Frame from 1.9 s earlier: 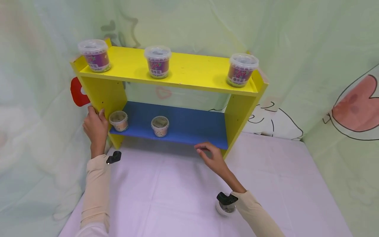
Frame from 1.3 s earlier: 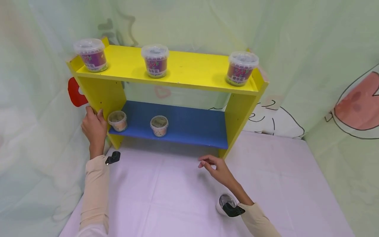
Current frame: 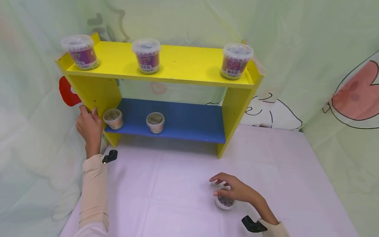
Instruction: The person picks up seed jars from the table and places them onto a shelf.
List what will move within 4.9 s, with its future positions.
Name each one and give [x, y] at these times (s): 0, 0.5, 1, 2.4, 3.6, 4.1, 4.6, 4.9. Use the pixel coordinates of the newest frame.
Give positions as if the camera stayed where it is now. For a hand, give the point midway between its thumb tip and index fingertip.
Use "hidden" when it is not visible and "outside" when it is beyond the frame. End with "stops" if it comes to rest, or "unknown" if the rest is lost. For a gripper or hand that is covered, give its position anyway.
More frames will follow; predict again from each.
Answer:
small clear lidded seed jar with orange label: [224, 199] [224, 199] [224, 197] [224, 197] [228, 172] [228, 165] [227, 159] [225, 156]
right hand: [220, 186] [225, 192] [229, 198] [229, 196] [238, 167] [237, 159] [237, 154] [234, 153]

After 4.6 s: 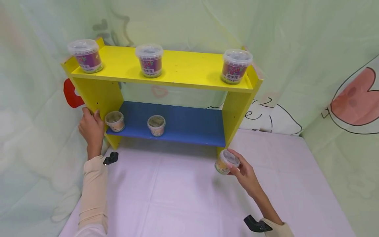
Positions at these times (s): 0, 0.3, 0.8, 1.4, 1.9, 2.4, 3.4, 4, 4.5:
small clear lidded seed jar with orange label: [227, 162] [225, 159] [219, 155] [219, 149] [218, 146] [216, 142] [212, 132] [213, 132] [215, 130]
right hand: [237, 157] [234, 156] [227, 153] [229, 146] [228, 144] [226, 141] [222, 131] [222, 129] [223, 127]

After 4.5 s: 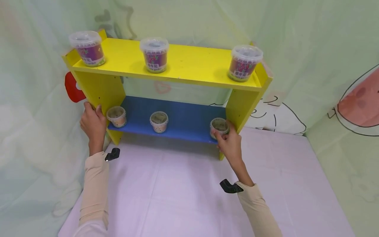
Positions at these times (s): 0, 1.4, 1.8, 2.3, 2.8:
right hand: [228, 126] [227, 126] [227, 126] [227, 129] [221, 145]

